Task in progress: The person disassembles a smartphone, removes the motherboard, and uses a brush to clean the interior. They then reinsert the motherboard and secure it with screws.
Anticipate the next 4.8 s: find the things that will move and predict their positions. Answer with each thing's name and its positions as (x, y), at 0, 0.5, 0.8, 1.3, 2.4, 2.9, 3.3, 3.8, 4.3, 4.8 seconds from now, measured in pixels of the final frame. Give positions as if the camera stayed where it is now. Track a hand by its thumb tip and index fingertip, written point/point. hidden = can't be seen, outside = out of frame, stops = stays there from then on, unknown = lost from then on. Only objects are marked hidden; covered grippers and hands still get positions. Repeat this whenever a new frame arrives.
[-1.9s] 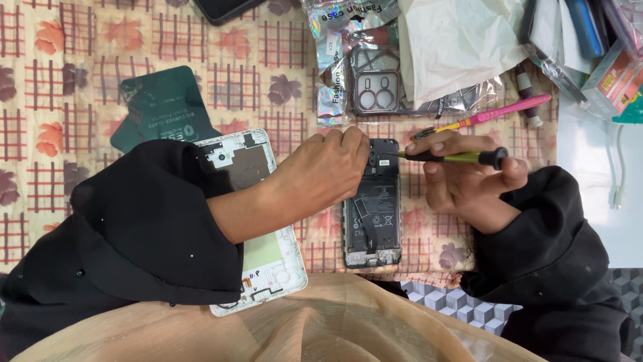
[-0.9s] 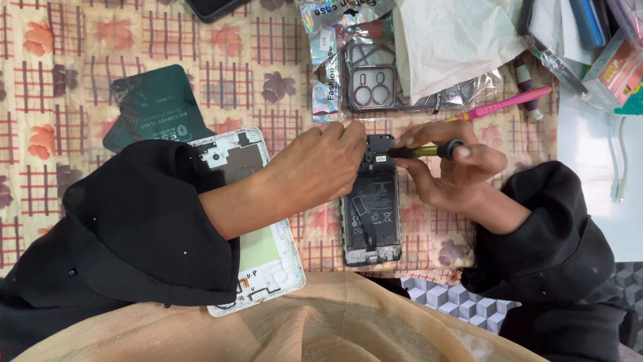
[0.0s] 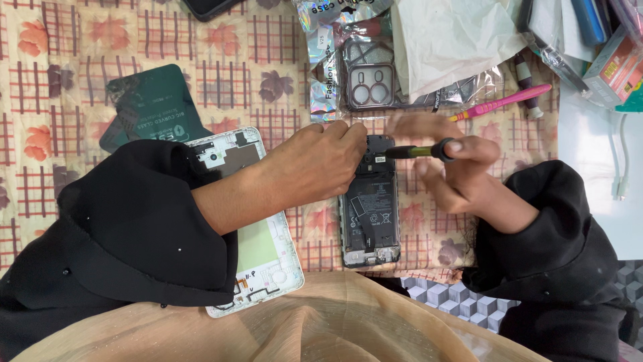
green and black screwdriver: (418, 152) (429, 149) (426, 142) (442, 141) (456, 118) (445, 118) (443, 115) (454, 107) (459, 168) (436, 182)
black plastic motherboard cover: (376, 154) (376, 154) (376, 154) (376, 154) (376, 154) (378, 159) (378, 156) (275, 71) (246, 90) (246, 90)
left hand: (343, 167)/(336, 154) (343, 166)/(335, 150) (342, 166)/(333, 152) (348, 170)/(336, 156) (351, 180)/(342, 146) (350, 181)/(362, 140) (345, 163)/(361, 138) (252, 104)/(249, 100) (350, 166)/(361, 124) (330, 161)/(365, 142)
right hand: (411, 167)/(448, 143) (407, 157)/(465, 138) (410, 151)/(455, 128) (413, 153)/(493, 127) (419, 133)/(510, 95) (417, 133)/(498, 96) (417, 131)/(501, 90) (430, 121)/(524, 81) (416, 168)/(412, 167) (402, 182)/(383, 182)

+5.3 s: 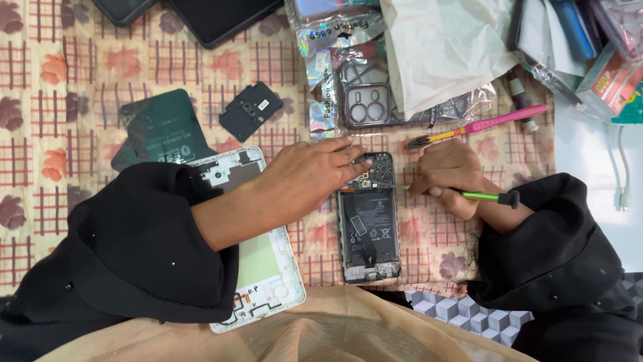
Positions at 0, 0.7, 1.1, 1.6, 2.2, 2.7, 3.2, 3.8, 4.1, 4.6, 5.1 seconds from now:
green and black screwdriver: (462, 194) (428, 211) (414, 171) (420, 173) (411, 174) (470, 163) (479, 210) stops
phone motherboard: (371, 172) (371, 172) (372, 172) (373, 171) (368, 171) (351, 144) (236, 65) (246, 72) (254, 70) (243, 69) (243, 69)
pink and yellow toothbrush: (477, 126) (477, 126) (477, 126) (477, 126) (477, 126) (477, 126) (485, 118) (421, 143) (433, 129) (422, 159) (440, 157)
left hand: (338, 181)/(367, 161) (344, 187)/(368, 159) (346, 192)/(362, 150) (350, 204)/(361, 154) (352, 205)/(357, 157) (357, 148)/(358, 137) (225, 67)/(225, 46) (244, 70)/(237, 54) (248, 79)/(222, 62) (344, 205)/(362, 154) (342, 204)/(381, 146)
right hand: (437, 187)/(420, 193) (398, 193)/(398, 180) (383, 175)/(387, 158) (400, 161)/(394, 156) (398, 163)/(391, 161) (496, 177)/(482, 157) (503, 132)/(506, 100) (442, 146)/(442, 130) (457, 134)/(461, 125) (439, 167)/(430, 156) (458, 163)/(454, 155)

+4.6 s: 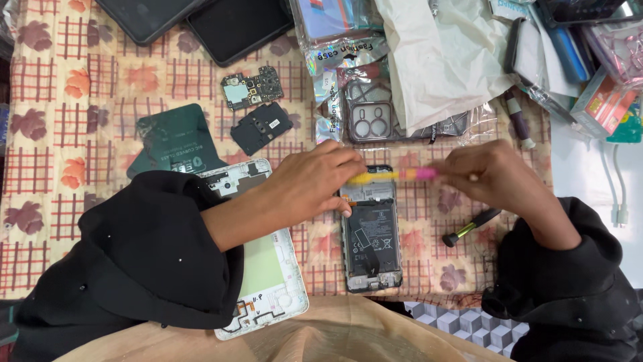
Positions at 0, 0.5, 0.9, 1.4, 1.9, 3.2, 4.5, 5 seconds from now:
pink and yellow toothbrush: (420, 174) (437, 173) (449, 187) (441, 193) (448, 176) (450, 165) (429, 177) (486, 142)
left hand: (347, 217)/(364, 168) (345, 216)/(382, 161) (346, 216)/(374, 154) (345, 218)/(370, 153) (349, 215)/(368, 152) (347, 215)/(368, 158) (350, 217)/(373, 136) (251, 118)/(244, 73)
right hand: (440, 182)/(430, 171) (458, 178)/(454, 170) (467, 194)/(459, 185) (464, 197)/(451, 193) (471, 178)/(456, 175) (464, 175)/(458, 165) (456, 186)/(441, 175) (509, 139)/(503, 117)

